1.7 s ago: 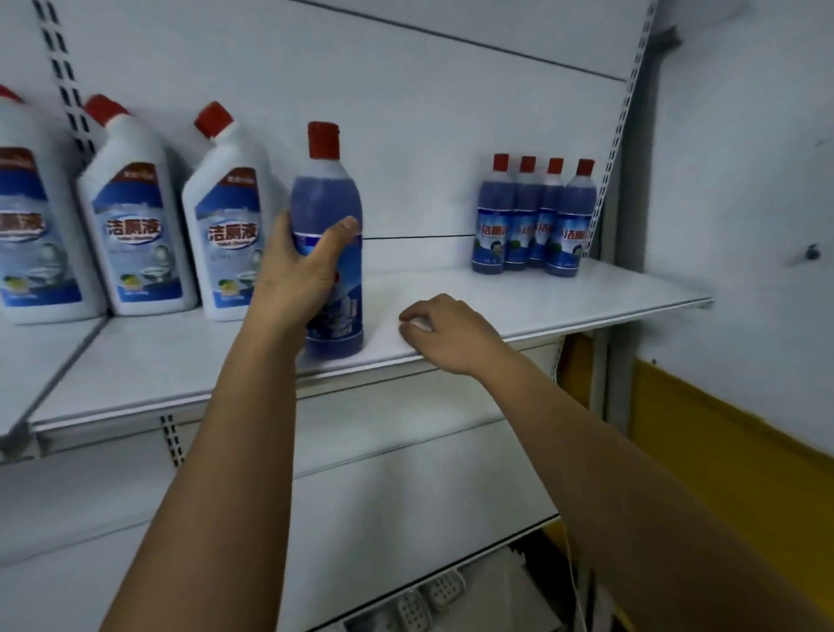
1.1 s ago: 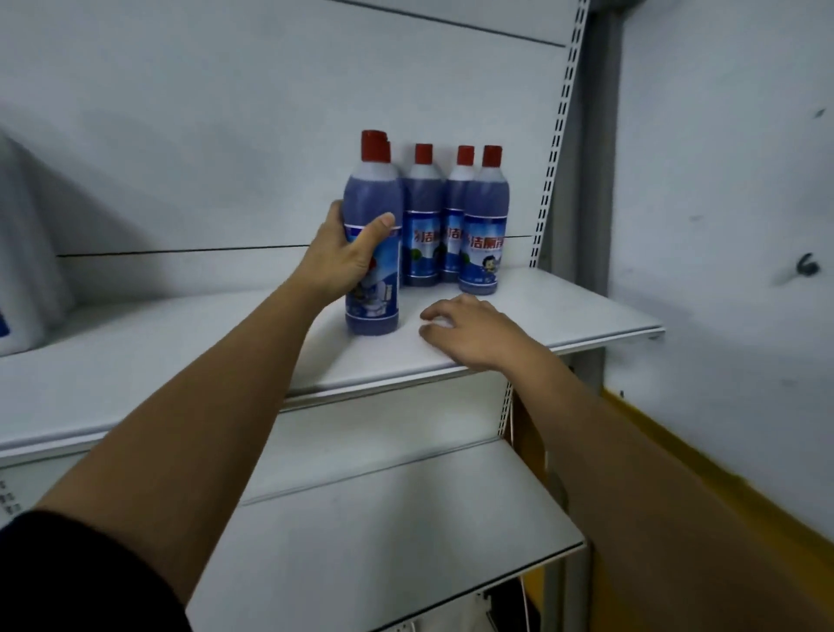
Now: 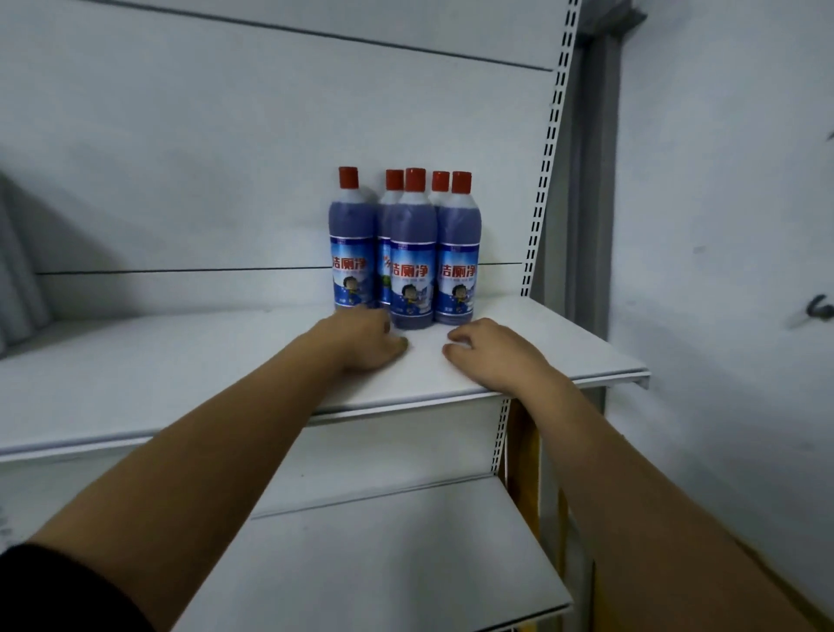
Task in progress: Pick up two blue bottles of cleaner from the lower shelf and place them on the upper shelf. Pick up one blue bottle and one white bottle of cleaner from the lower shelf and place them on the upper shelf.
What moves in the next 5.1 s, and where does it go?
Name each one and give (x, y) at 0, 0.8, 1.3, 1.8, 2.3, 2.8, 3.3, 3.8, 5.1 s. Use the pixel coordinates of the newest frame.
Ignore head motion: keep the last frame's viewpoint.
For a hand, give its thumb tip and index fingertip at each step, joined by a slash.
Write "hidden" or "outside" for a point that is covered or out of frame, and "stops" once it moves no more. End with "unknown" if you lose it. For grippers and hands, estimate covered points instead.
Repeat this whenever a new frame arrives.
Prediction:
left hand: (405, 337)/(384, 330) outside/(9, 500) unknown
right hand: (446, 345)/(453, 343) (75, 519)/(79, 501) unknown

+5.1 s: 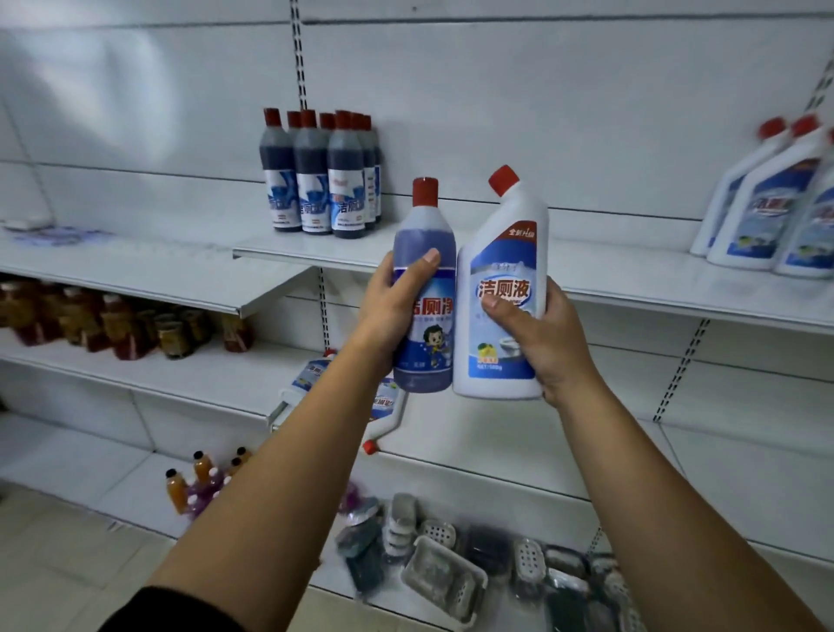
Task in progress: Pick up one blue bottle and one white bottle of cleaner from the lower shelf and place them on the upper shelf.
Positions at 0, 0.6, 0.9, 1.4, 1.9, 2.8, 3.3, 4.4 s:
blue cleaner bottle with red cap: (424, 289) (392, 213) (446, 208) (616, 204) (783, 216) (791, 211) (806, 214) outside
white angled-neck cleaner bottle: (502, 289) (458, 223) (507, 220) (693, 226) outside outside outside outside
left hand: (440, 259)/(435, 262) (398, 185)/(404, 192) (454, 180)/(459, 186) (638, 177)/(632, 180) (821, 194)/(791, 186) (824, 203)/(798, 190) outside/(809, 190) outside
right hand: (483, 301)/(497, 282) (437, 229)/(453, 217) (484, 223)/(502, 215) (666, 233)/(690, 223) outside (833, 253)/outside outside/(832, 293) outside

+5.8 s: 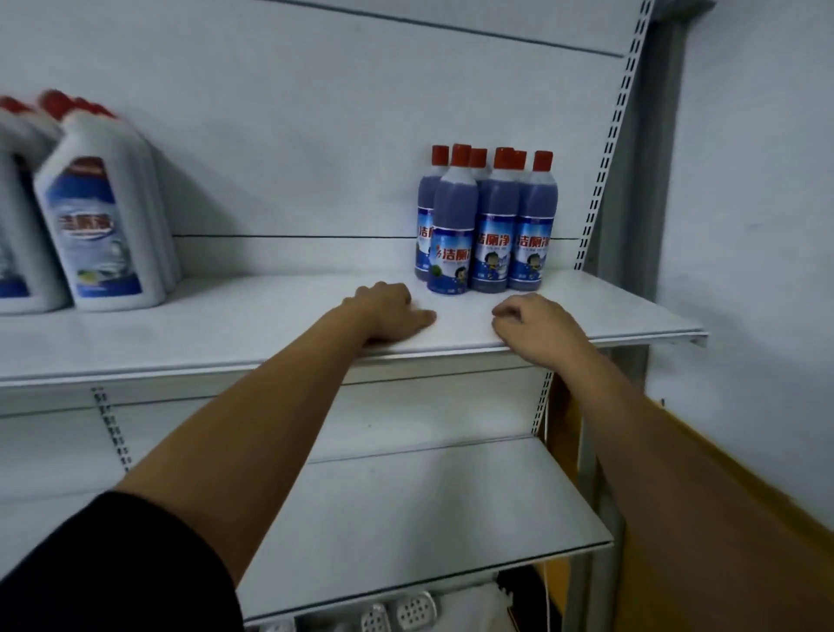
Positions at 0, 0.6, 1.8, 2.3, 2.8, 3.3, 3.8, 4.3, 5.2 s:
left hand: (435, 312)/(403, 303) (153, 504)/(157, 454) unknown
right hand: (496, 320)/(492, 314) (192, 481)/(201, 444) outside outside outside outside outside outside outside

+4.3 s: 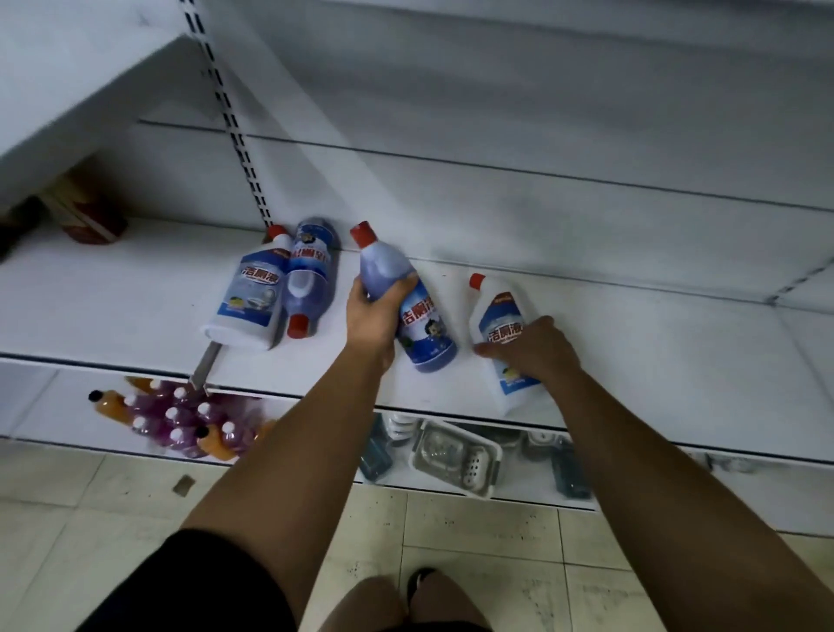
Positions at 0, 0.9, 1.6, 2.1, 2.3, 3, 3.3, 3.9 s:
white angled-neck cleaner bottle: (506, 341) (630, 419) hidden hidden hidden outside outside outside
blue cleaner bottle with red cap: (405, 300) (482, 414) hidden hidden hidden hidden hidden outside
left hand: (417, 282)/(391, 273) (548, 357)/(529, 349) unknown
right hand: (473, 345)/(537, 329) (597, 459)/(624, 399) unknown

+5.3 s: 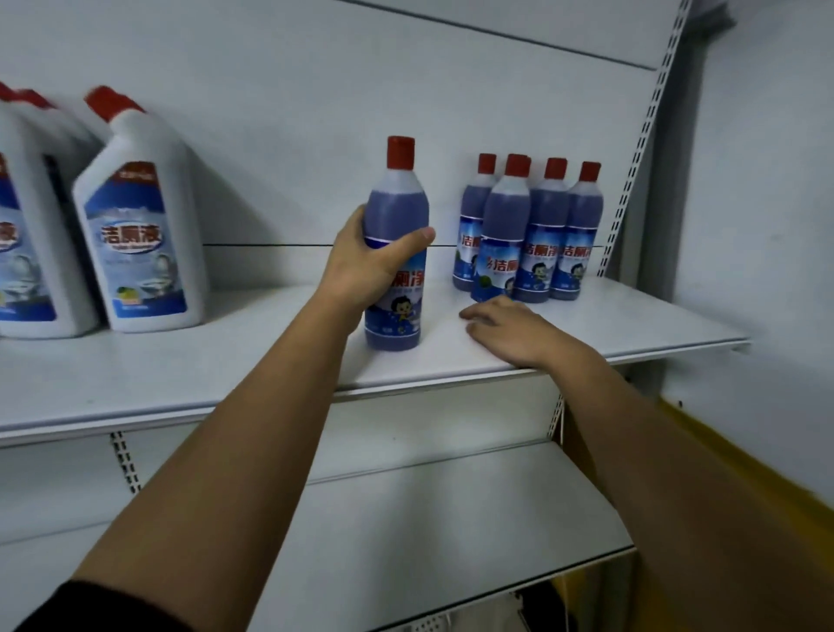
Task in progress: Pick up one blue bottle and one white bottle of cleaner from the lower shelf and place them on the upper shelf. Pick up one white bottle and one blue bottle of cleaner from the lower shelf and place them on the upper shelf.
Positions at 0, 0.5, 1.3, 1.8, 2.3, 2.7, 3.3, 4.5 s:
blue cleaner bottle with red cap: (395, 248) (509, 246) (611, 243) stops
left hand: (430, 229)/(397, 211) (541, 231)/(502, 197) (649, 227)/(583, 199) (599, 290)/(574, 281) (475, 340)/(446, 330) (113, 454)/(92, 401) outside outside
right hand: (468, 322)/(459, 312) (555, 311)/(546, 302) (628, 308)/(609, 298) (633, 311)/(618, 307) (527, 335)/(512, 330) (276, 402)/(274, 367) outside outside

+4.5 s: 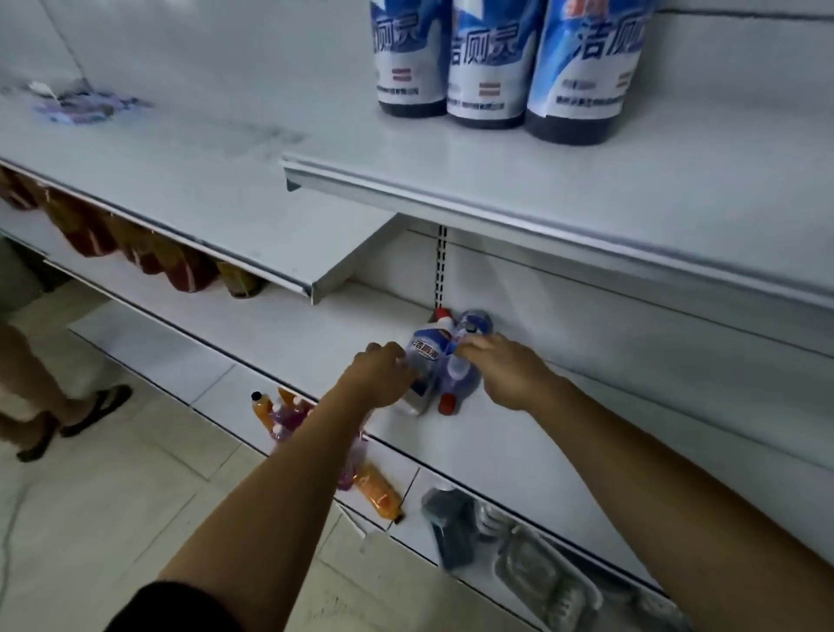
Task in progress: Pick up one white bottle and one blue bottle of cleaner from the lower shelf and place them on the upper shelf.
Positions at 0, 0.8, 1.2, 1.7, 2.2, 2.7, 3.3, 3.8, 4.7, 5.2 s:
white angled-neck cleaner bottle: (424, 361) (450, 383) (525, 431) outside hidden hidden hidden hidden hidden hidden
blue cleaner bottle with red cap: (463, 361) (538, 411) (598, 469) outside hidden hidden hidden hidden hidden hidden
left hand: (413, 365)/(402, 357) (464, 387)/(437, 375) (541, 419)/(523, 416) outside unknown
right hand: (491, 379)/(456, 345) (512, 428)/(543, 402) (582, 463)/(576, 461) outside unknown

